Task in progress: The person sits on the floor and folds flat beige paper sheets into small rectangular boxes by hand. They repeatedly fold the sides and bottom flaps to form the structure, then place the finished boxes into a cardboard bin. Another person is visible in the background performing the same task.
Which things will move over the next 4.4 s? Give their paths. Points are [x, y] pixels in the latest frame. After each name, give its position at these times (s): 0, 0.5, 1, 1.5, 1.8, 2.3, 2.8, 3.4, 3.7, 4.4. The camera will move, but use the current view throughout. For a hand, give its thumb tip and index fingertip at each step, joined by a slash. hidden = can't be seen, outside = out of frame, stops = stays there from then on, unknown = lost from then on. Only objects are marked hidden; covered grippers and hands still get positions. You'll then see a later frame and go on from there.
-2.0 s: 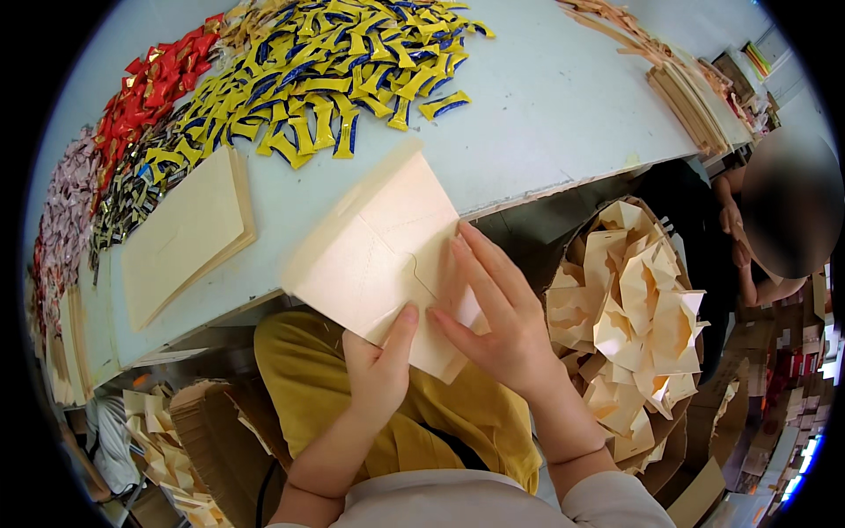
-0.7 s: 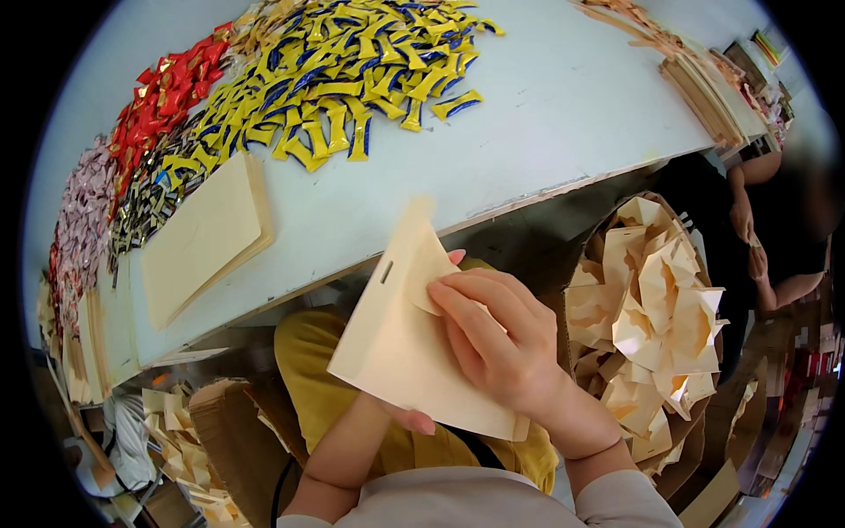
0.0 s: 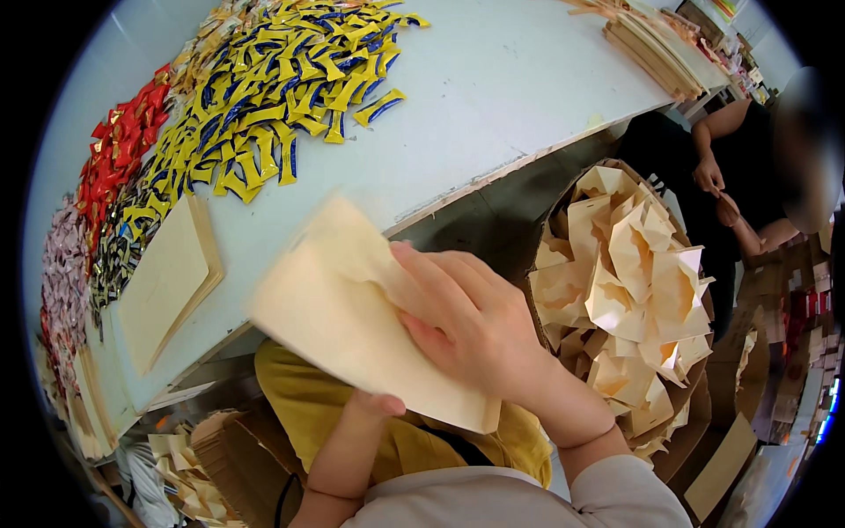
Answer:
beige paper box blank: [372, 317] [366, 371] [394, 363] [390, 369] [367, 359] [370, 318] [391, 277] [364, 287] [375, 275] [388, 251]
left hand: [400, 407]/[399, 280] [352, 421]/[400, 272] [287, 343]/[400, 261] [287, 337]/[402, 273] [300, 394]/[390, 249] [383, 406]/[367, 235] [349, 305]/[345, 272] [361, 291]/[360, 275] [372, 293]/[357, 259] [381, 305]/[339, 269]
right hand: [418, 304]/[407, 253] [437, 345]/[429, 293] [426, 344]/[410, 314] [417, 342]/[402, 308] [430, 329]/[412, 282] [418, 318]/[419, 273] [435, 307]/[456, 254] [419, 315]/[428, 263] [430, 307]/[444, 252] [413, 300]/[460, 232]

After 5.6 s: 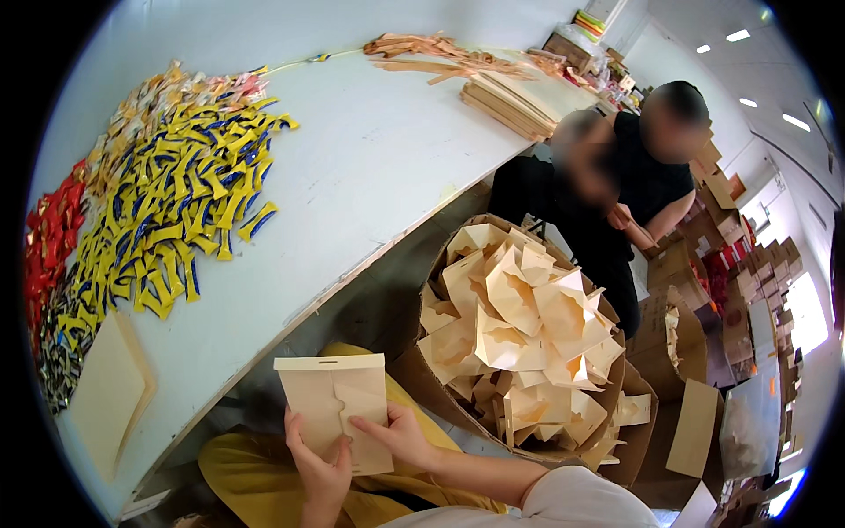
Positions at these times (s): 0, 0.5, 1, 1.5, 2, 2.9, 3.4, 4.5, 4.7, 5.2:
beige paper box blank: [337, 414] [381, 359] [387, 352] [378, 358] [354, 381] [323, 420] [336, 416] [297, 451] [294, 452] [284, 444]
left hand: [341, 440]/[300, 415] [353, 388]/[323, 349] [368, 376]/[331, 336] [353, 390]/[319, 336] [356, 395]/[345, 351] [329, 506]/[325, 359] [367, 474]/[338, 376] outside/[279, 380] outside/[266, 383] outside/[248, 377]
right hand: [352, 424]/[350, 405] [395, 385]/[384, 379] [396, 390]/[388, 380] [388, 389]/[385, 367] [389, 381]/[368, 338] [355, 430]/[341, 377] [367, 413]/[336, 388] [329, 431]/[292, 418] [327, 431]/[293, 419] [322, 423]/[303, 387]

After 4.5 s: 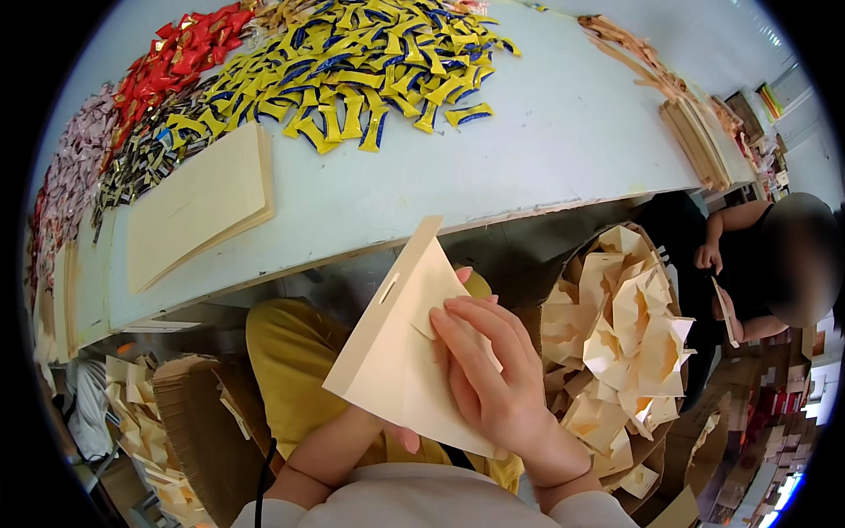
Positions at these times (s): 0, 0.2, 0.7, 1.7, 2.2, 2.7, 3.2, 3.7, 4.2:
beige paper box blank: [420, 350] [423, 350] [414, 336] [399, 354] [406, 280] [426, 261] [427, 258] [400, 312] [411, 334]
left hand: [379, 461]/[433, 269] [385, 476]/[427, 265] [409, 452]/[404, 250] [385, 454]/[381, 255] [399, 335]/[386, 273] [388, 308]/[407, 303] [393, 323]/[404, 307] [376, 380]/[408, 229] [346, 331]/[423, 273]
right hand: [461, 344]/[444, 313] [463, 343]/[448, 314] [462, 333]/[475, 287] [459, 335]/[458, 297] [460, 311]/[454, 295] [479, 293]/[464, 276] [481, 302]/[480, 286] [459, 323]/[451, 322] [450, 347]/[441, 343]

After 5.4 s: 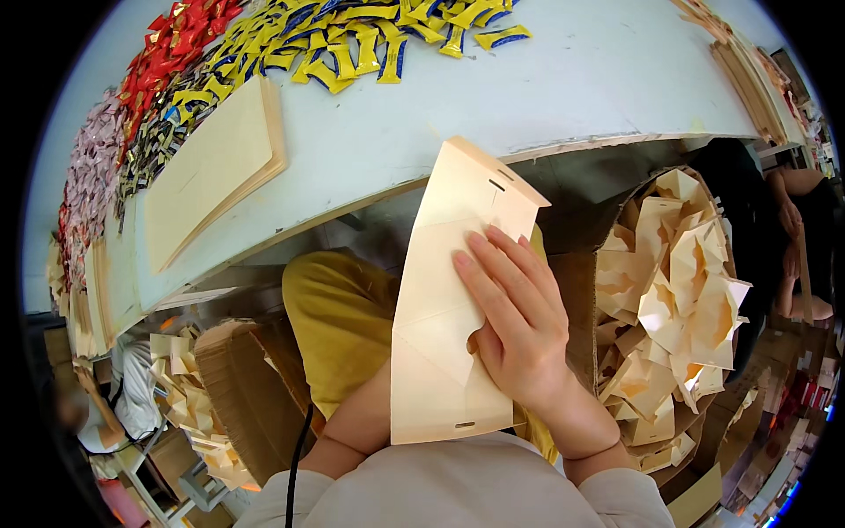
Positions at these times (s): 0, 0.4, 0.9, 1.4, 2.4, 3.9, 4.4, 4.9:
beige paper box blank: [459, 297] [463, 296] [454, 306] [464, 303] [450, 304] [466, 325] stops
left hand: [381, 244]/[486, 221] [376, 257]/[485, 229] [350, 257]/[473, 229] [341, 261]/[471, 234] [314, 265]/[466, 235] [383, 408]/[508, 224] [417, 412]/[511, 240] [414, 397]/[514, 241]
right hand: [497, 307]/[464, 257] [500, 311]/[477, 252] [479, 320]/[462, 254] [482, 281]/[455, 240] [474, 306]/[455, 255] [466, 334]/[444, 309] [460, 339]/[438, 314] [443, 332]/[432, 307]

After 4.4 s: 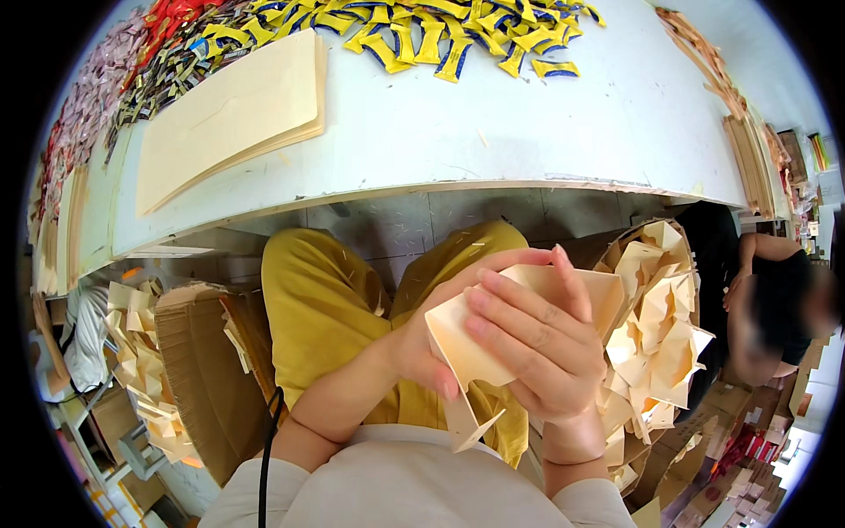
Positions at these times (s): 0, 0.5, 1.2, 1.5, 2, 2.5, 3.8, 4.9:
beige paper box blank: [495, 330] [500, 330] [470, 296] [478, 299] [463, 325] [469, 326] [455, 288] [457, 294]
left hand: [438, 411]/[537, 258] [443, 395]/[536, 259] [456, 426]/[458, 216] [451, 420]/[446, 223] [461, 439]/[423, 277] [469, 401]/[425, 267] [337, 259]/[454, 195] [348, 264]/[495, 211]
right hand: [483, 343]/[471, 316] [471, 334]/[467, 309] [486, 427]/[516, 311] [474, 396]/[495, 310] [482, 370]/[495, 288] [468, 386]/[481, 319] [482, 345]/[475, 309] [456, 334]/[453, 318]

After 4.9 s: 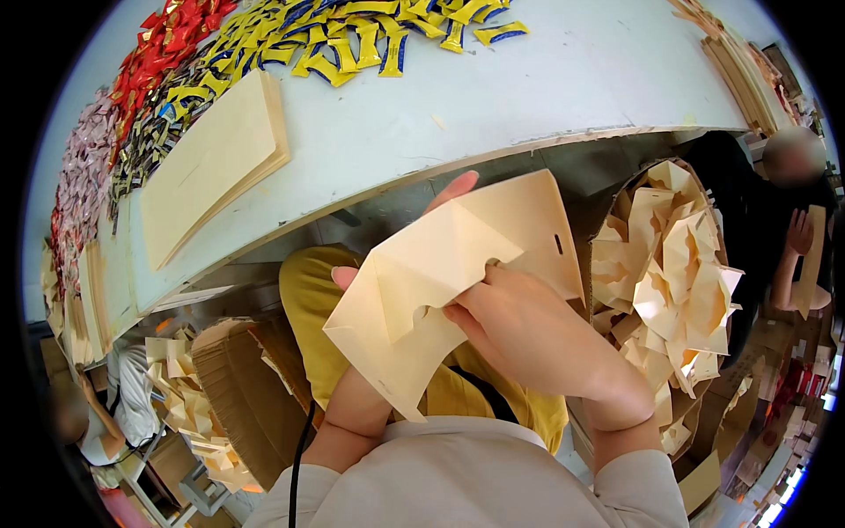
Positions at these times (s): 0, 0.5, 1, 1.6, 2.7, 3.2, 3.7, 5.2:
beige paper box blank: [442, 280] [424, 276] [408, 275] [415, 285] [377, 263] [396, 280] [413, 273] [447, 254]
left hand: [309, 275]/[467, 190] [283, 255]/[427, 171] [265, 300]/[377, 169] [276, 321]/[377, 157] [289, 301]/[384, 171] unknown
right hand: [456, 320]/[452, 305] [433, 346]/[443, 309] [457, 357]/[461, 325] [488, 337]/[477, 311] [458, 342]/[472, 250] [414, 343]/[459, 252] [435, 326]/[460, 263] [492, 216]/[524, 161]

